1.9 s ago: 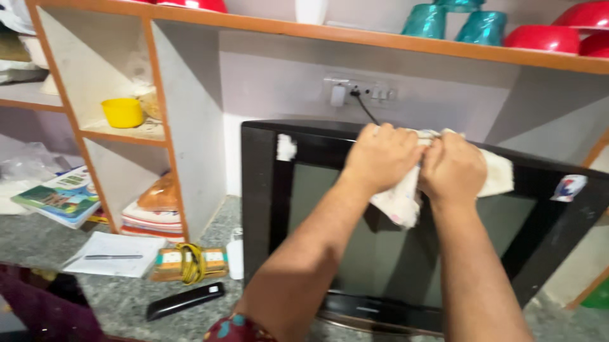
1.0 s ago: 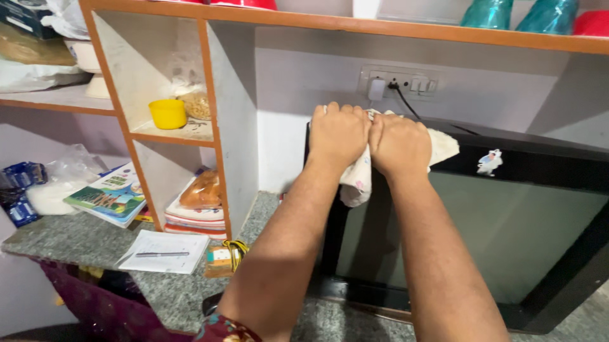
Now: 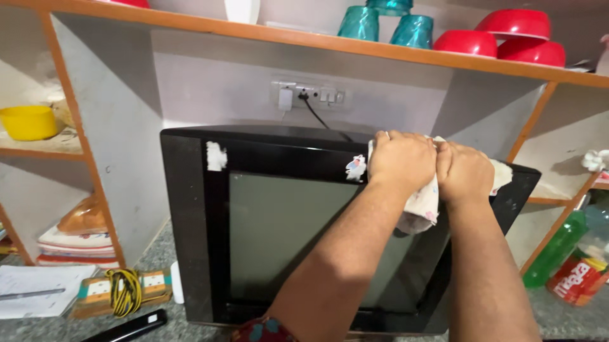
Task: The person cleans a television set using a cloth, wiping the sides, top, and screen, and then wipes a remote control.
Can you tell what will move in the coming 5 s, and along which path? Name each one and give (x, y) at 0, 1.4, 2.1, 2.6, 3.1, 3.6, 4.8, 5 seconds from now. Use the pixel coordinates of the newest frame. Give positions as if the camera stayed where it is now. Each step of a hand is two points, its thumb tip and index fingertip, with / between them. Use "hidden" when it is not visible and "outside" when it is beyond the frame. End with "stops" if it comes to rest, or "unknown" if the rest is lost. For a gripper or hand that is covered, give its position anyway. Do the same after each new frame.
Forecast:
off-white cleaning cloth: (434, 182) (201, 162) (206, 285) (156, 143) (207, 137) (209, 140) (227, 191) (266, 183)
left hand: (425, 150)/(414, 148) (191, 154)/(183, 132) (188, 301)/(182, 286) (138, 165)/(114, 156) (190, 144)/(204, 136) (197, 151)/(214, 130) (219, 200)/(232, 190) (259, 175)/(274, 185)
right hand: (441, 145)/(438, 150) (198, 144)/(209, 131) (187, 304)/(184, 282) (161, 143)/(172, 131) (180, 141)/(196, 143) (194, 141)/(205, 148) (207, 146)/(209, 157) (199, 143)/(207, 152)

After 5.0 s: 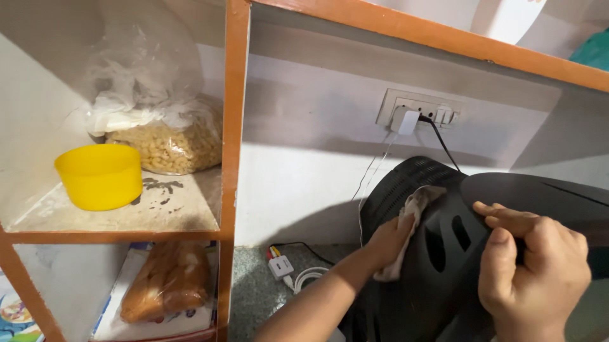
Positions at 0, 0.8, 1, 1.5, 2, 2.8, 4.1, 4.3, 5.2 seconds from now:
off-white cleaning cloth: (411, 223) (388, 272) (394, 244) (391, 257) (404, 237) (391, 265) (387, 197) (376, 212) (357, 288)
left hand: (412, 216)/(411, 223) (389, 263)/(391, 252) (402, 217)/(416, 214) (397, 235)/(405, 230) (412, 210)/(416, 206) (392, 243)/(397, 224) (395, 194)/(392, 184) (378, 202)/(372, 192) (362, 297)/(366, 290)
right hand: (499, 220)/(497, 231) (483, 232)/(481, 225) (493, 236)/(493, 227) (488, 238)/(493, 231) (506, 234)/(505, 227) (485, 234)/(479, 220) (504, 227)/(492, 226) (495, 224)/(485, 222) (494, 226)/(490, 225)

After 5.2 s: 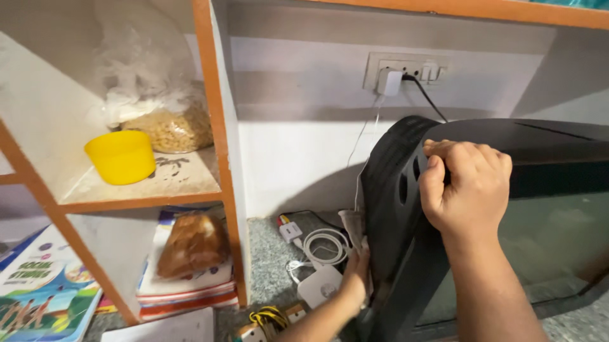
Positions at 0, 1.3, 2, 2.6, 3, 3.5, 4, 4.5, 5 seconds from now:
off-white cleaning cloth: (358, 242) (358, 280) (353, 303) outside outside outside outside outside outside
black remote control: hidden outside outside outside outside outside outside outside (278, 329)
extension board wrapped in yellow cord: (271, 325) (271, 325) (271, 325) (271, 325) (271, 332) (257, 329) (175, 341) outside outside
left hand: (362, 249)/(367, 244) (359, 264)/(359, 264) (354, 287)/(356, 285) (295, 309)/(313, 288) outside/(253, 327) outside/(239, 320) outside/(174, 327) outside/(265, 336) outside/(265, 320)
right hand: (434, 160)/(433, 160) (435, 158)/(437, 163) (439, 159)/(439, 163) outside/(316, 290) outside/(324, 341) outside outside outside outside

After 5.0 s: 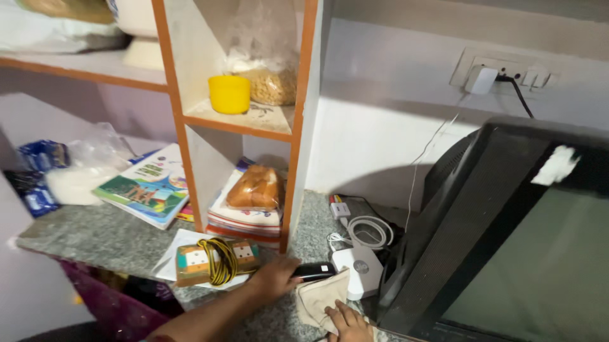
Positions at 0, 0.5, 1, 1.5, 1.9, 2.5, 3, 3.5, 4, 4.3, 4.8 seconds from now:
off-white cleaning cloth: (325, 302) (331, 317) (318, 265) (300, 272) (314, 268) (315, 263) (317, 278) (318, 282) (320, 275) (311, 276) (314, 278)
black remote control: (306, 273) (302, 279) (300, 253) (313, 234) (298, 266) (307, 259) (307, 251) (308, 256) (309, 253) (304, 257) (309, 258)
left hand: (300, 287)/(298, 266) (303, 300)/(299, 271) (306, 247)/(314, 250) (310, 240)/(323, 242) (314, 244)/(330, 245) (314, 241)/(327, 248) (310, 239)/(327, 238) (315, 244)/(328, 245) (312, 250)/(323, 242) (311, 246)/(321, 240) (315, 245)/(327, 242)
right hand: (336, 333)/(330, 308) (348, 330)/(350, 315) (337, 256)/(347, 252) (300, 261)/(308, 244) (327, 246)/(338, 239) (329, 255)/(336, 244) (331, 263)/(335, 253) (330, 268)/(330, 248) (333, 263)/(338, 244) (320, 262)/(320, 246) (324, 262)/(328, 245)

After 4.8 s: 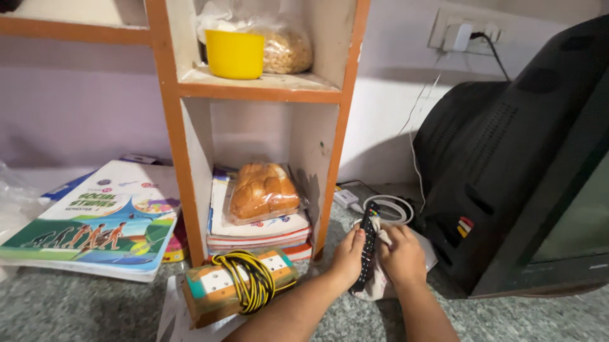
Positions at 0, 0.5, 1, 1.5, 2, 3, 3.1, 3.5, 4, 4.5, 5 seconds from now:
off-white cleaning cloth: (378, 266) (372, 270) (371, 266) (366, 268) (364, 270) (363, 278) (366, 279) (364, 282) (367, 278) (366, 281) (365, 283)
black remote control: (365, 245) (362, 242) (359, 233) (358, 234) (354, 232) (357, 229) stops
left hand: (361, 230)/(365, 224) (357, 228)/(362, 222) (352, 220)/(355, 211) (352, 222)/(356, 217) (348, 217)/(352, 211) (348, 217)/(351, 212) (348, 217)/(352, 211) (349, 218)/(354, 214) (347, 216)/(352, 212) (346, 215)/(350, 209) (348, 216)/(355, 213)
right hand: (382, 243)/(380, 224) (373, 248)/(367, 228) (375, 246)/(373, 224) (370, 248)/(369, 227) (367, 253)/(364, 229) (362, 259)/(354, 240) (364, 259)/(358, 242) (360, 261)/(352, 238) (367, 258)/(361, 240) (362, 264)/(354, 246) (369, 249)/(364, 237)

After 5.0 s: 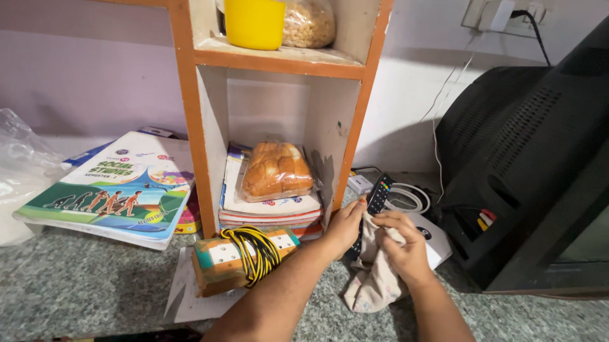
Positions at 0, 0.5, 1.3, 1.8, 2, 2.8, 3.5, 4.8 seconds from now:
off-white cleaning cloth: (375, 271) (375, 273) (367, 275) (368, 276) (372, 278) (371, 278) (366, 281) (357, 283)
black remote control: (371, 213) (364, 211) (366, 212) (366, 209) (367, 211) (366, 210) (364, 198) (359, 195)
left hand: (362, 202)/(368, 199) (357, 197)/(365, 196) (358, 197)/(367, 195) (359, 196)/(369, 192) (360, 197)/(368, 193) (358, 197)/(370, 189) (351, 189)/(366, 191) (347, 185)/(362, 183)
right hand: (381, 236)/(376, 224) (377, 249)/(371, 233) (372, 246)/(360, 224) (372, 248)/(362, 228) (375, 247)/(368, 230) (371, 253)/(361, 236) (365, 249)/(357, 232) (360, 257)/(348, 239)

